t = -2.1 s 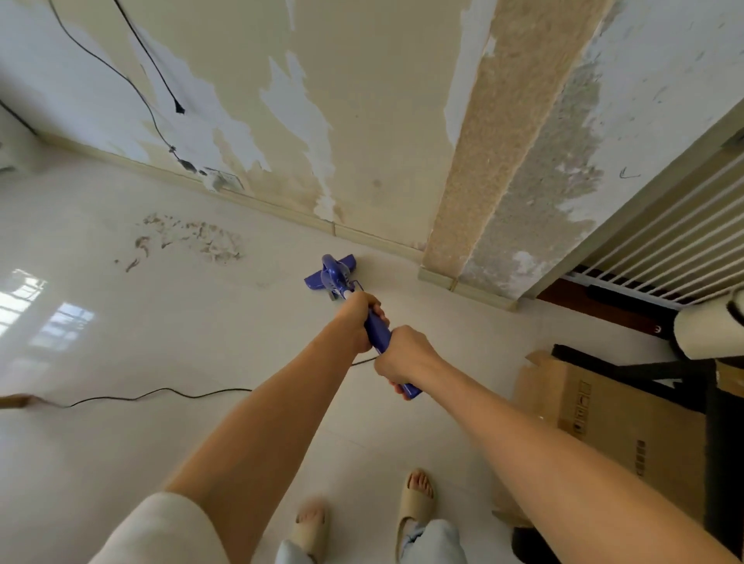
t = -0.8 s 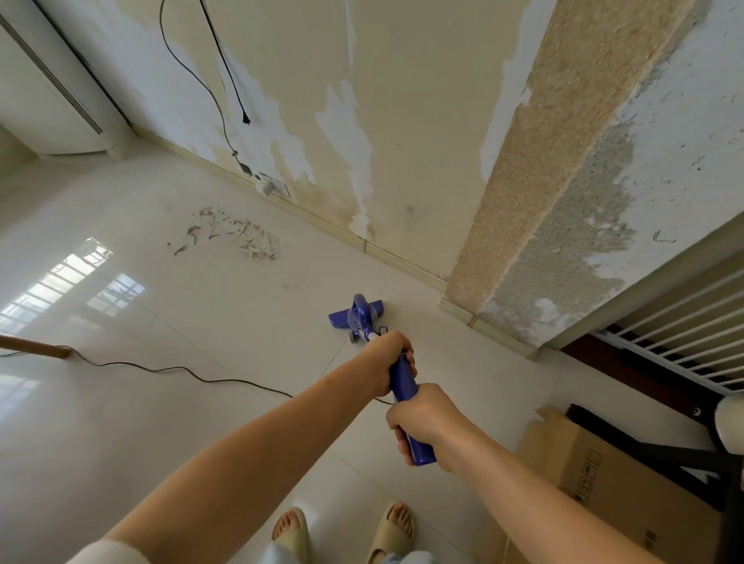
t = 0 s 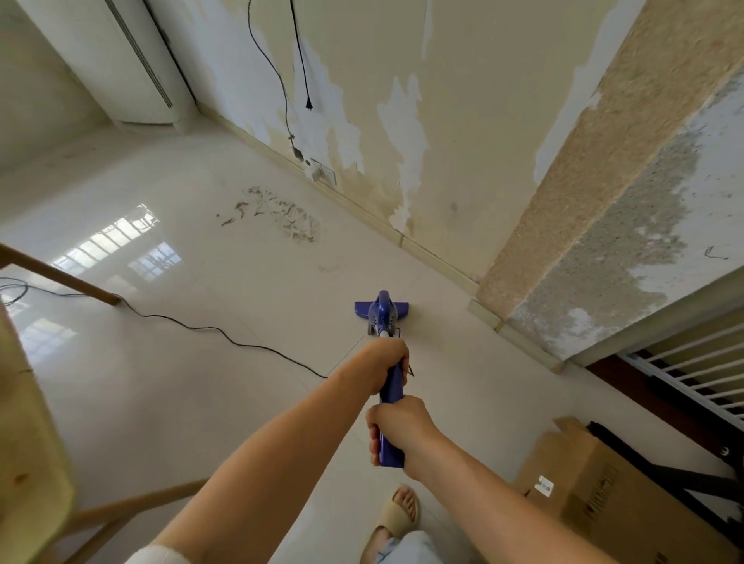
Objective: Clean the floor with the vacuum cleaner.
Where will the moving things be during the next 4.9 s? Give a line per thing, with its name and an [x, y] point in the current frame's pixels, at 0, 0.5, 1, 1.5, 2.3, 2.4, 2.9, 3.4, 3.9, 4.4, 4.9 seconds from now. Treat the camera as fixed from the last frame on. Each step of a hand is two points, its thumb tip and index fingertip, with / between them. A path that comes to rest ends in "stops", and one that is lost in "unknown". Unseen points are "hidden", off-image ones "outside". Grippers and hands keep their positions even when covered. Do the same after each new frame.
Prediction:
blue corded stick vacuum cleaner: [382, 316] [297, 488] [289, 462] [312, 318] [313, 312] [309, 330] [271, 480] [257, 434] [252, 331] [283, 344] [264, 320]
left hand: [400, 365]/[405, 362] [348, 511]/[350, 510] [331, 502]/[331, 497] [351, 373]/[347, 370] [346, 359]/[345, 358] [340, 375]/[340, 372] [333, 487]/[330, 487] [333, 430]/[330, 427] [312, 361]/[309, 362] [340, 353]/[333, 350] [319, 344]/[314, 342]
right hand: [373, 429]/[371, 417] outside outside [338, 444]/[338, 430] [332, 428]/[330, 417] [322, 450]/[321, 437] outside [323, 537]/[322, 529] [311, 431]/[312, 417] [328, 428]/[327, 412] [294, 410]/[299, 397]

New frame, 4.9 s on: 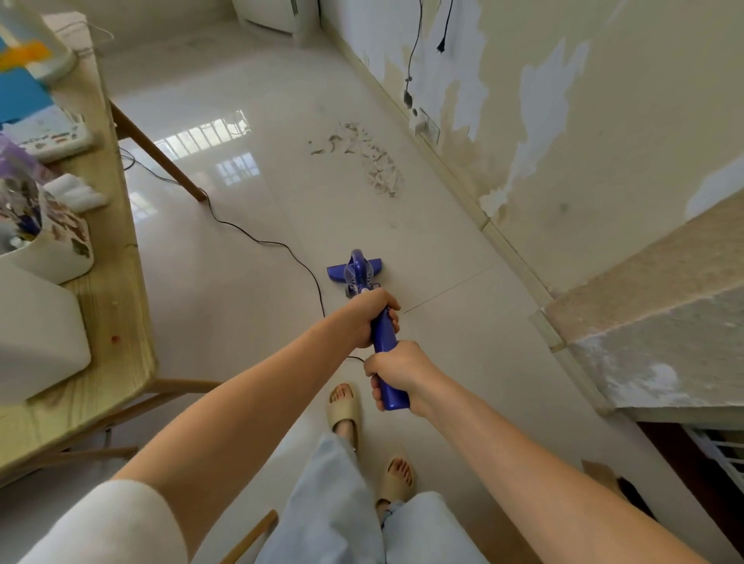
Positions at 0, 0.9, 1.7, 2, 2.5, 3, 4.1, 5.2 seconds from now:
blue corded stick vacuum cleaner: [358, 274] [331, 161] [330, 151] [338, 169] [381, 253] [371, 218] [370, 159] [407, 164]
left hand: [402, 315]/[397, 311] [378, 198]/[375, 191] [370, 196]/[367, 190] [392, 203]/[388, 200] [404, 256]/[400, 247] [391, 260]/[387, 254] [411, 197]/[408, 193] [429, 207]/[427, 199]
right hand: [366, 374]/[372, 362] [350, 230]/[356, 226] [350, 230]/[359, 225] [369, 238]/[377, 233] [356, 287]/[365, 278] [349, 297]/[353, 291] [385, 229]/[393, 225] [392, 237]/[401, 228]

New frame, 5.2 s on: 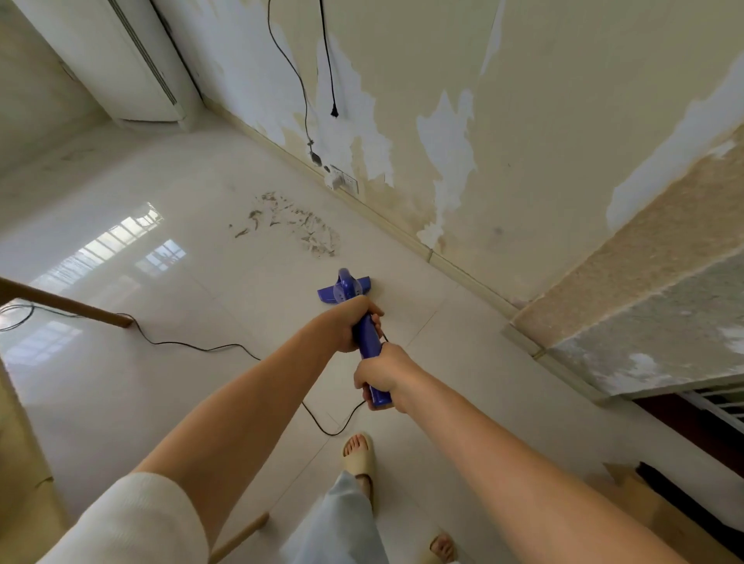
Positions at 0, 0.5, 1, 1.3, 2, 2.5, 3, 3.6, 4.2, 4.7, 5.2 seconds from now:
blue corded stick vacuum cleaner: [346, 290] [324, 236] [319, 219] [329, 236] [384, 354] [372, 290] [355, 250] [360, 239] [441, 356] [450, 379] [424, 331]
left hand: [384, 322]/[380, 317] [369, 275]/[364, 270] [365, 258]/[363, 252] [382, 274]/[379, 268] [423, 388]/[423, 383] [415, 341]/[415, 338] [397, 288]/[394, 281] [414, 280]/[412, 272] [506, 374]/[505, 372] [501, 417]/[505, 415] [487, 348]/[487, 345]
right hand: [358, 385]/[363, 361] [352, 323]/[358, 309] [358, 299]/[361, 289] [381, 316]/[380, 306] [420, 466]/[425, 428] [401, 405]/[404, 389] [370, 335]/[376, 324] [405, 325]/[407, 314] [522, 454]/[518, 431] [506, 504]/[500, 476] [502, 418]/[496, 398]

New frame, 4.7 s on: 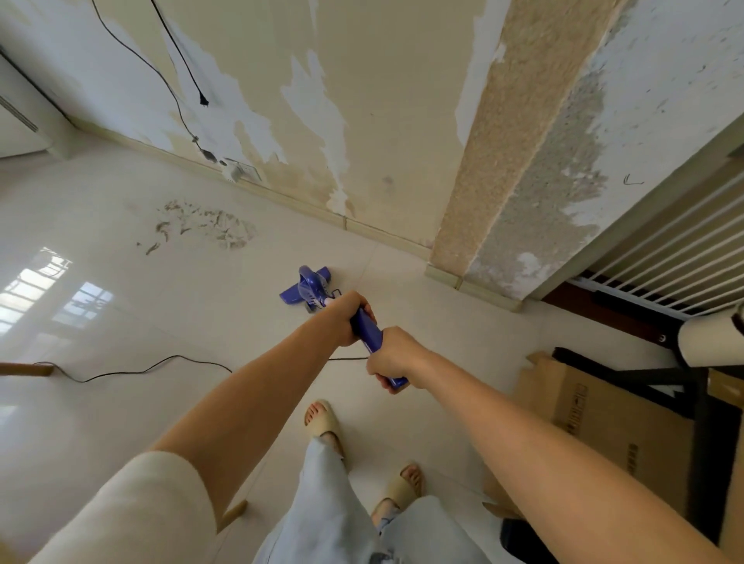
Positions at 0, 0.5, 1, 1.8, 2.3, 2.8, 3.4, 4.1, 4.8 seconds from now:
blue corded stick vacuum cleaner: [313, 290] [282, 256] [225, 190] [233, 114] [218, 101] [218, 110] [195, 107] [199, 116] [159, 151]
left hand: [370, 312]/[368, 307] [347, 260]/[342, 255] [296, 214]/[289, 210] [298, 132]/[297, 125] [270, 127]/[268, 121] [260, 124]/[258, 121] [240, 128]/[239, 123] [236, 135]/[236, 132] [209, 158]/[208, 163]
right hand: [372, 370]/[371, 354] [353, 304]/[349, 291] [295, 246]/[291, 236] [322, 143]/[315, 135] [289, 139]/[284, 135] [264, 135]/[263, 137] [252, 143]/[250, 142] [242, 137]/[239, 142] [224, 181]/[221, 179]

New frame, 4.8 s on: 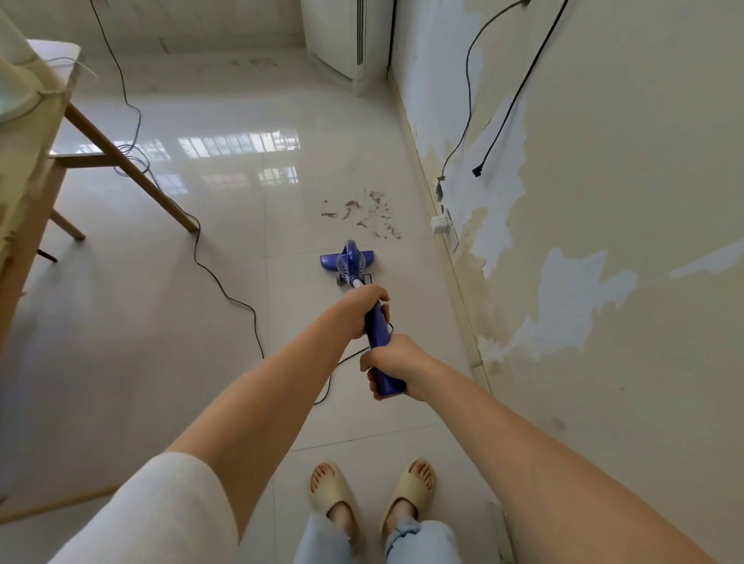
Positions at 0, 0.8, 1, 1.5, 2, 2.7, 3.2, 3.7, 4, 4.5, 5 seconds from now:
blue corded stick vacuum cleaner: [351, 264] [333, 297] [328, 290] [341, 212] [353, 150] [354, 139] [350, 127] [353, 122] [346, 113] [356, 119] [335, 112]
left hand: [391, 301]/[384, 304] [390, 316]/[385, 317] [394, 311]/[388, 313] [380, 244]/[377, 248] [378, 181]/[376, 184] [376, 174]/[375, 178] [365, 150]/[362, 164] [375, 156]/[375, 154] [366, 146]/[365, 150] [383, 152]/[381, 155] [362, 152]/[359, 158]
right hand: [364, 370]/[368, 356] [357, 393]/[363, 373] [364, 385]/[374, 363] [358, 300]/[364, 287] [367, 222]/[367, 216] [366, 212]/[365, 206] [351, 194]/[351, 189] [367, 187]/[366, 183] [363, 181]/[360, 177] [369, 185]/[372, 181] [351, 189]/[353, 181]

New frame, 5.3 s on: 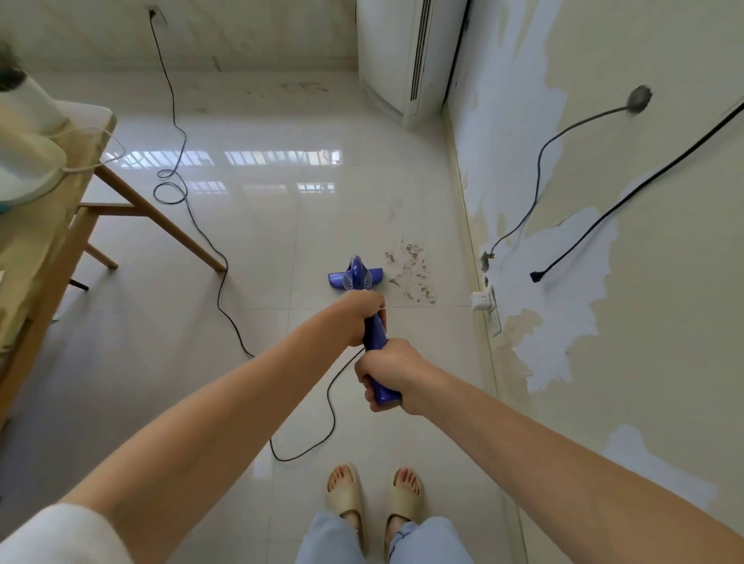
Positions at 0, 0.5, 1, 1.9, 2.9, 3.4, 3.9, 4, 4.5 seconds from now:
blue corded stick vacuum cleaner: [357, 277] [354, 336] [345, 279] [341, 274] [350, 317] [362, 322] [375, 288] [374, 294] [380, 260]
left hand: [381, 310]/[381, 315] [408, 353]/[405, 357] [379, 314]/[374, 310] [379, 326]/[375, 326] [354, 360]/[350, 359] [394, 368]/[391, 364] [403, 340]/[399, 341] [409, 342]/[405, 342] [401, 309]/[397, 311]
right hand: [363, 378]/[363, 363] [381, 444]/[383, 425] [356, 390]/[358, 376] [363, 394]/[364, 379] [284, 423]/[292, 409] [333, 429]/[343, 409] [358, 401]/[365, 385] [363, 401]/[373, 383] [365, 365]/[367, 354]

